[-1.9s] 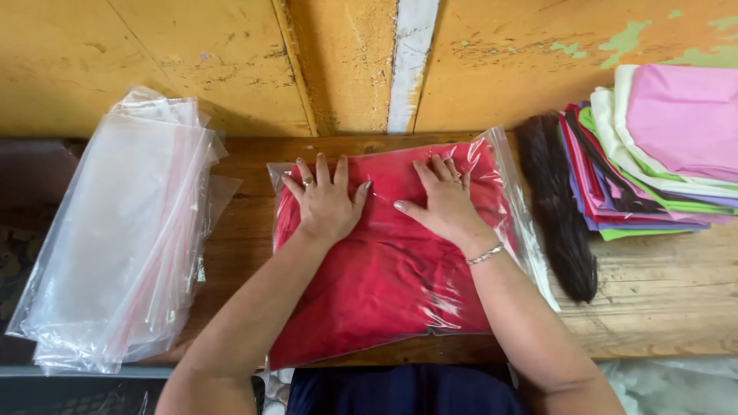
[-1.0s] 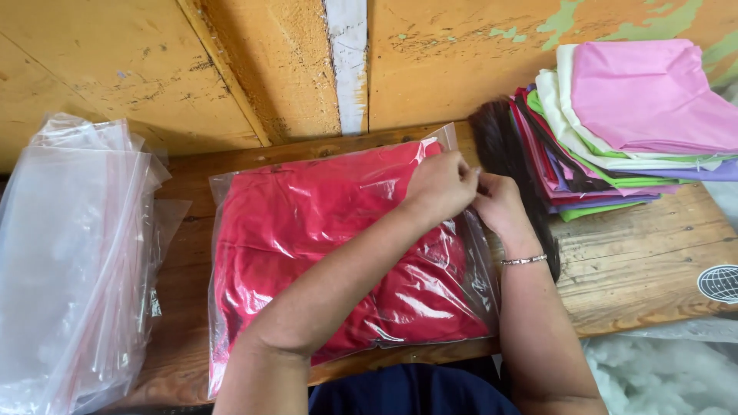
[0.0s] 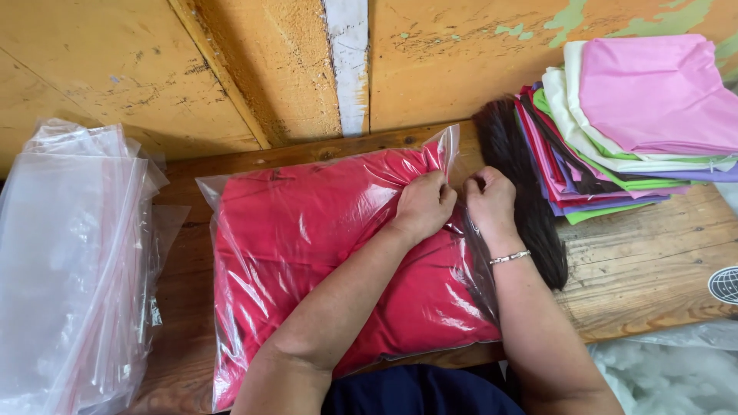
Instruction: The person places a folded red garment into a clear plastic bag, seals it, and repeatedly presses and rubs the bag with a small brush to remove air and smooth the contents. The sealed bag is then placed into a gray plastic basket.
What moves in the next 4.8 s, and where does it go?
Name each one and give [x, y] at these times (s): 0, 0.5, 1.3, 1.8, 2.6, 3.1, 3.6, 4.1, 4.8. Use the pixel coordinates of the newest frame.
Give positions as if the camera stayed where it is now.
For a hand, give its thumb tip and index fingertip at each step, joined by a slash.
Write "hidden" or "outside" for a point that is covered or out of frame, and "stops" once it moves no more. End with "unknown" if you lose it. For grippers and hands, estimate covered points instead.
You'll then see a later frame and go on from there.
left hand: [450, 187]/[444, 194] [457, 174]/[461, 156] [455, 195]/[450, 167] [457, 196]/[450, 166] [460, 197]/[453, 166] [460, 190]/[455, 164] [459, 187]/[458, 163] [449, 187]/[454, 165] [370, 182]/[347, 155]
right hand: [471, 178]/[467, 179] [466, 187]/[465, 191] [466, 192]/[470, 192] [471, 229]/[481, 207] [410, 275]/[444, 230] [409, 277]/[444, 232] [409, 226]/[449, 183] [422, 220]/[456, 185] [410, 227]/[445, 187]

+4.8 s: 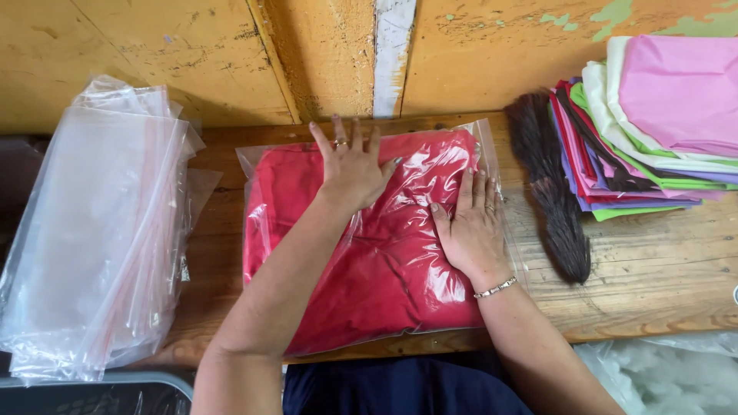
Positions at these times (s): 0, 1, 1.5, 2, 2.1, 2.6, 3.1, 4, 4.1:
left hand: [396, 160]/[375, 132] [396, 174]/[374, 137] [396, 174]/[374, 138] [394, 168]/[372, 137] [394, 168]/[372, 138] [355, 159]/[332, 144] [342, 171]/[310, 145] [424, 218]/[393, 173] [428, 220]/[396, 172]
right hand: [431, 208]/[469, 171] [435, 211]/[472, 175] [399, 179]/[424, 146] [398, 181]/[421, 147] [398, 181]/[422, 148] [397, 178]/[420, 148] [399, 182]/[422, 149] stops

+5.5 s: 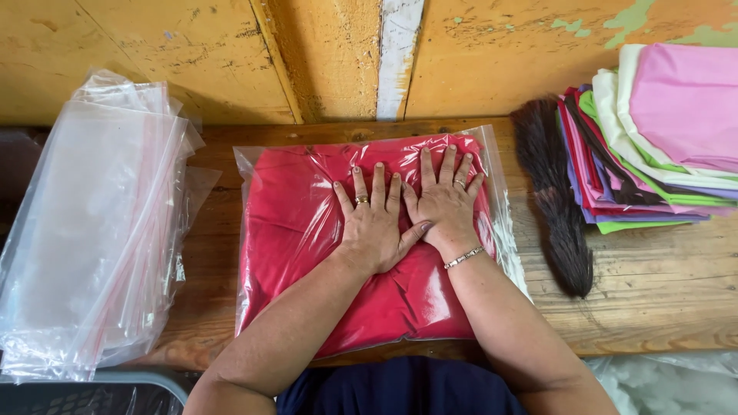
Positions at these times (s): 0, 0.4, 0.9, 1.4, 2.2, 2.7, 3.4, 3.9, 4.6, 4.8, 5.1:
right hand: [402, 186]/[426, 151] [483, 163]/[511, 149] [494, 177]/[498, 179] [499, 174]/[500, 174] [495, 153]/[495, 158] [494, 153]/[494, 155] [491, 150]/[489, 153] [496, 151]/[496, 154] [498, 172]/[497, 180] [498, 175]/[497, 178] [496, 183]/[496, 191]

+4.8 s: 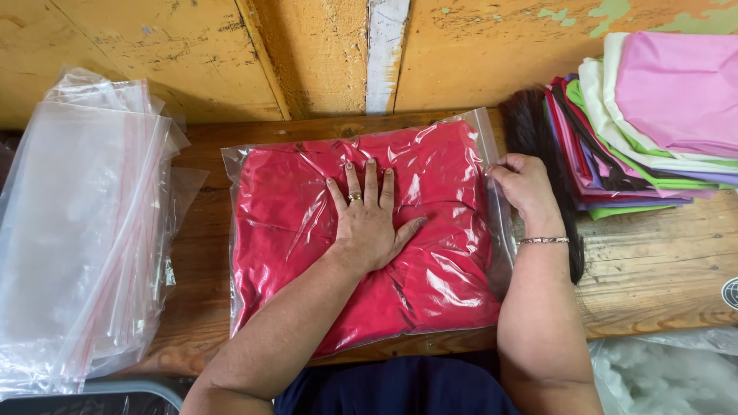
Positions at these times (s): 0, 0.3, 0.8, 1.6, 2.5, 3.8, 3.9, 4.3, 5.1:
left hand: [423, 220]/[388, 170] [423, 220]/[388, 170] [422, 220]/[387, 170] [423, 219]/[387, 170] [423, 219]/[388, 170] [425, 219]/[391, 169] [424, 219]/[390, 169] [425, 219]/[391, 169] [381, 175]/[360, 140]
right hand: [488, 165]/[487, 168] [487, 173]/[487, 181] [488, 192]/[493, 199] [494, 176]/[491, 178] [477, 150]/[480, 148] [485, 150]/[485, 149] [487, 149]/[485, 151] [488, 158]/[487, 159] [556, 211]/[567, 188]

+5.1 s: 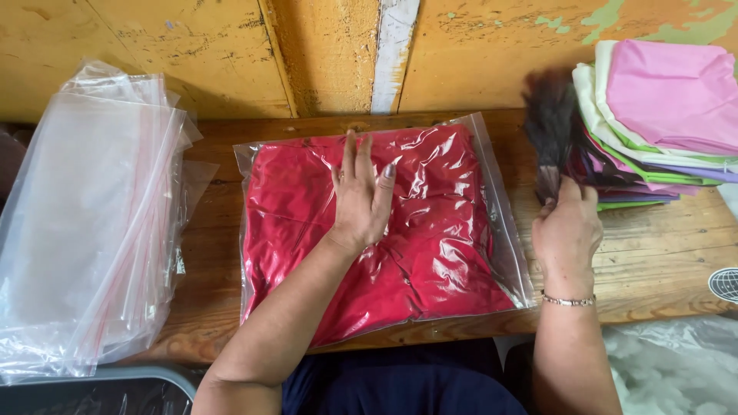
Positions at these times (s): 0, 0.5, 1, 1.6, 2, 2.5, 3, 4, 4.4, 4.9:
clear zip bag with red fabric inside: [375, 231] [378, 232] [378, 227] [389, 223] [415, 217] [396, 219] stops
small dark feather brush: [551, 175] [436, 214] [377, 246] [492, 173] [436, 223] [433, 206] [480, 199] [457, 218] [410, 248] [387, 259]
left hand: [390, 167]/[369, 135] [377, 168]/[352, 134] [364, 161]/[337, 131] [422, 199]/[375, 149] [383, 122]/[378, 127] [428, 193]/[392, 148] [379, 181]/[365, 143] [383, 178]/[359, 153] [389, 176]/[358, 155] [387, 173]/[358, 155]
right hand: [553, 205]/[563, 184] [452, 243]/[449, 214] [405, 271]/[389, 242] [493, 194]/[495, 178] [449, 249]/[448, 227] [437, 239]/[443, 228] [473, 222]/[485, 221] [474, 245]/[473, 227] [426, 279]/[419, 254] [414, 291]/[399, 263]

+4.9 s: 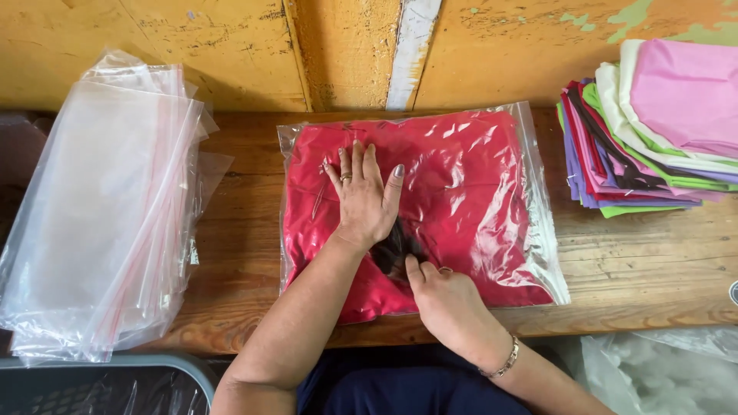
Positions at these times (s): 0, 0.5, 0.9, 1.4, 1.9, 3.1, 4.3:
clear zip bag with red fabric inside: [414, 214] [413, 216] [408, 216] [406, 213] [421, 205] [425, 191] [429, 197]
small dark feather brush: [399, 256] [424, 252] [503, 222] [566, 300] [539, 266] [444, 231] [432, 169]
left hand: [403, 169]/[373, 150] [405, 169]/[375, 151] [397, 203]/[382, 180] [394, 149]/[379, 123] [435, 141]/[418, 122] [418, 212]/[400, 184] [446, 248]/[403, 163]
right hand: [425, 289]/[411, 261] [438, 281]/[432, 265] [517, 243]/[512, 231] [634, 316]/[603, 293] [557, 282]/[553, 258] [465, 246]/[455, 228] [444, 176]/[439, 165]

